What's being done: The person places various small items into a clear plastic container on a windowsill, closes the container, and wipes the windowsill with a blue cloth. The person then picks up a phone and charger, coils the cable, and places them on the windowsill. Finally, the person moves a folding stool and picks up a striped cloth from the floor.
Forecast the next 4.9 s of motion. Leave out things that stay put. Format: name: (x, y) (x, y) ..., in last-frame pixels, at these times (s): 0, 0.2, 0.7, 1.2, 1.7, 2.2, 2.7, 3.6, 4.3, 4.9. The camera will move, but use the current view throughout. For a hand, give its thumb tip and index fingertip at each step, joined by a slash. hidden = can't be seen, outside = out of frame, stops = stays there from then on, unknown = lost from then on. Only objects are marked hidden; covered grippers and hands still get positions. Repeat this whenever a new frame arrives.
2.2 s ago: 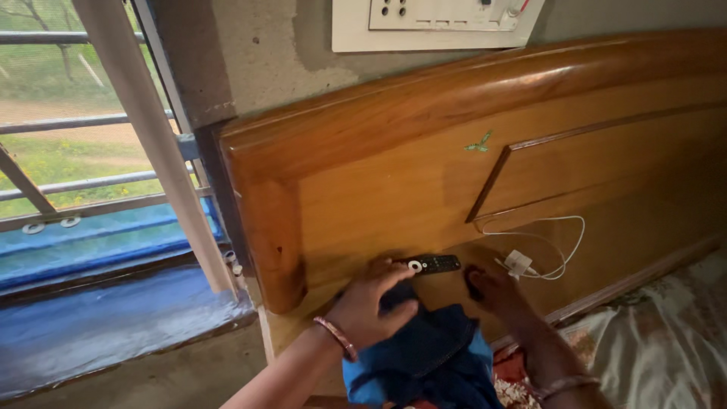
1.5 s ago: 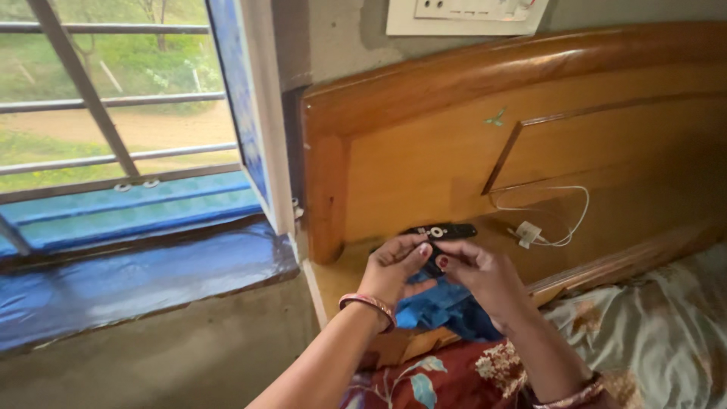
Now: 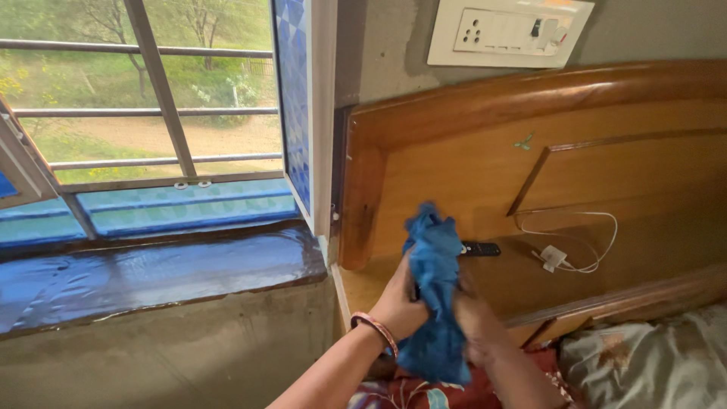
black earbud case: hidden (424, 293) (379, 281) (340, 278) (242, 264) (216, 258) (203, 245) (189, 251) stops
blue cloth: (435, 293) (440, 289) (440, 257) (439, 296) stops
white charger with cable: (552, 258) (552, 258) (552, 258) (552, 258) (552, 258) (552, 258) (552, 258) (552, 258) (540, 275) (497, 198)
left hand: (427, 294)/(427, 245) (430, 305)/(426, 244) (367, 271)/(384, 268) (331, 258)/(346, 264) (233, 265)/(243, 251) (212, 264)/(207, 241) (203, 252)/(196, 226) (427, 278)/(414, 271) (438, 250)/(442, 246) (513, 260)/(518, 240)
right hand: (444, 278)/(437, 264) (440, 269)/(435, 264) (437, 271)/(454, 241) (340, 280)/(332, 253) (229, 274)/(233, 240) (226, 259)/(233, 247) (231, 251)/(237, 243) (512, 268)/(518, 255) (531, 271)/(541, 262) (491, 188)/(489, 197)

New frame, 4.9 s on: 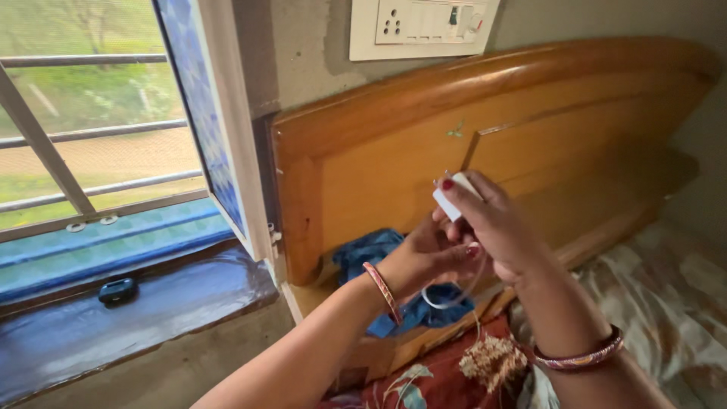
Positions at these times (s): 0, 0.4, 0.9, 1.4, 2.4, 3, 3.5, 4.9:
white charger with cable: (454, 197) (350, 318) outside outside outside (2, 398) outside outside
left hand: (476, 252)/(475, 227) (322, 348)/(323, 352) (87, 357)/(118, 370) (16, 400)/(36, 387) (54, 336)/(124, 328) (55, 333)/(123, 310) (87, 322)/(138, 320) outside
right hand: (443, 183)/(440, 190) (364, 306)/(360, 270) outside outside (127, 335)/(135, 329) (144, 322)/(119, 313) (114, 336)/(82, 338) (72, 360)/(48, 323)

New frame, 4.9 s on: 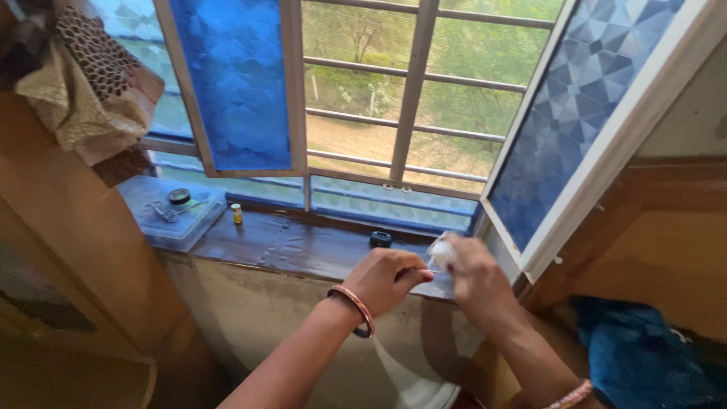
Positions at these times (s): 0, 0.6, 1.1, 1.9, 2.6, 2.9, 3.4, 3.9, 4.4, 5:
white charger with cable: (441, 252) (395, 226) (354, 239) (352, 230) (342, 231) (345, 236) (367, 256) (403, 193) (436, 223) (406, 206)
left hand: (430, 276)/(424, 272) (380, 254)/(387, 260) (343, 230)/(347, 233) (337, 235)/(339, 238) (351, 256)/(352, 221) (350, 229)/(350, 227) (367, 223)/(374, 230) (387, 171)/(391, 182) (433, 212)/(418, 209) (411, 216)/(401, 195)
right hand: (455, 262)/(449, 234) (400, 226)/(394, 211) (360, 237)/(358, 236) (366, 225)/(367, 224) (377, 180)/(367, 192) (422, 206)/(424, 204) (404, 266)/(418, 230) (410, 212)/(401, 219) (429, 237)/(424, 243) (419, 237)/(419, 249)

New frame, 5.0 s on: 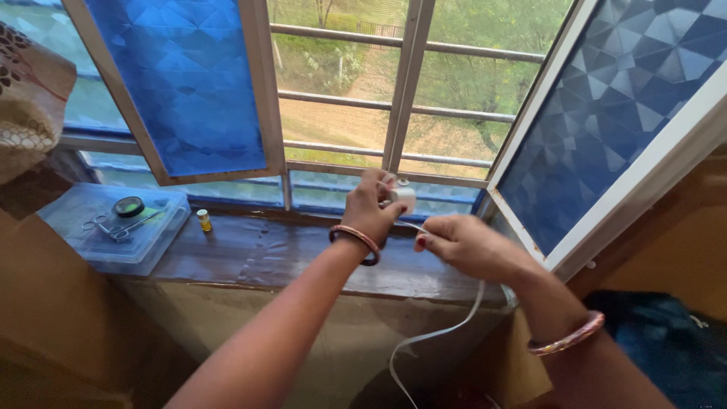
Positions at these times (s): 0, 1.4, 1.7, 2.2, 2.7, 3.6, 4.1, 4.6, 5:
white charger with cable: (401, 199) (423, 213) (400, 189) (410, 235) (381, 202) (347, 213) (325, 222) (325, 231) (330, 224)
left hand: (406, 208)/(392, 183) (400, 214)/(414, 198) (396, 190)/(390, 181) (402, 224)/(409, 216) (365, 195)/(367, 184) (328, 205)/(336, 197) (317, 226)/(317, 218) (320, 231)/(321, 226) (319, 222)/(322, 216)
right hand: (421, 239)/(421, 251) (428, 200)/(420, 209) (407, 236)/(404, 248) (418, 215)/(421, 218) (390, 243)/(381, 252) (350, 228)/(344, 232) (337, 235)/(337, 236) (344, 225)/(355, 216) (352, 245)/(359, 237)

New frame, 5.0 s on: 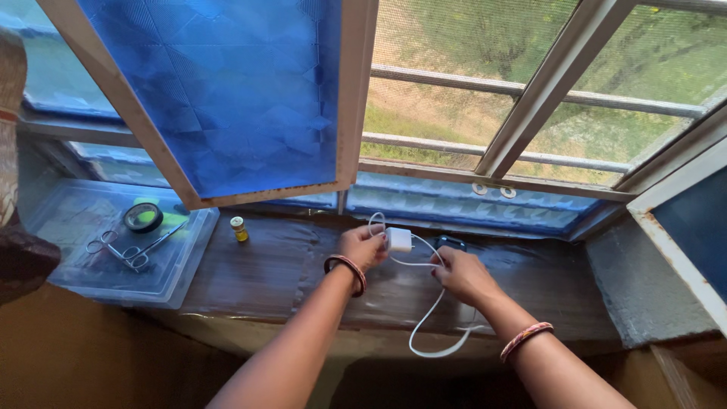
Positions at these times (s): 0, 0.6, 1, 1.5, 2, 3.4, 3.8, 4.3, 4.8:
white charger with cable: (399, 241) (436, 280) (441, 232) (437, 278) (416, 262) (385, 252) (391, 247) stops
left hand: (384, 236)/(386, 227) (426, 256)/(437, 252) (420, 238)/(414, 215) (422, 263)/(430, 256) (396, 265)/(405, 239) (366, 253)/(370, 244) (389, 255)/(373, 235) (398, 256)/(376, 223) (361, 236)/(360, 234)
right hand: (432, 274)/(437, 260) (474, 223)/(464, 231) (444, 271)/(431, 276) (457, 296)/(447, 293) (422, 236)/(418, 232) (392, 260)/(406, 245) (404, 253)/(400, 230) (411, 237)/(413, 221) (404, 252)/(396, 231)

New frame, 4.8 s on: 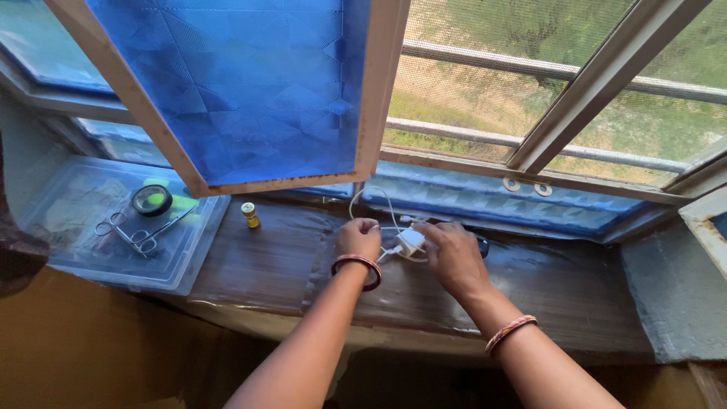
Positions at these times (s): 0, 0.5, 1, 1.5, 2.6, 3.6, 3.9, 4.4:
white charger with cable: (410, 241) (411, 244) (410, 226) (410, 230) (425, 243) (425, 243) hidden hidden
left hand: (378, 227)/(377, 225) (362, 228)/(361, 231) (394, 252)/(393, 247) (370, 257)/(381, 250) (592, 313)/(582, 300) outside outside outside
right hand: (425, 247)/(416, 225) (412, 253)/(404, 225) (407, 242)/(415, 206) (404, 248)/(416, 205) (599, 323)/(601, 307) outside outside outside

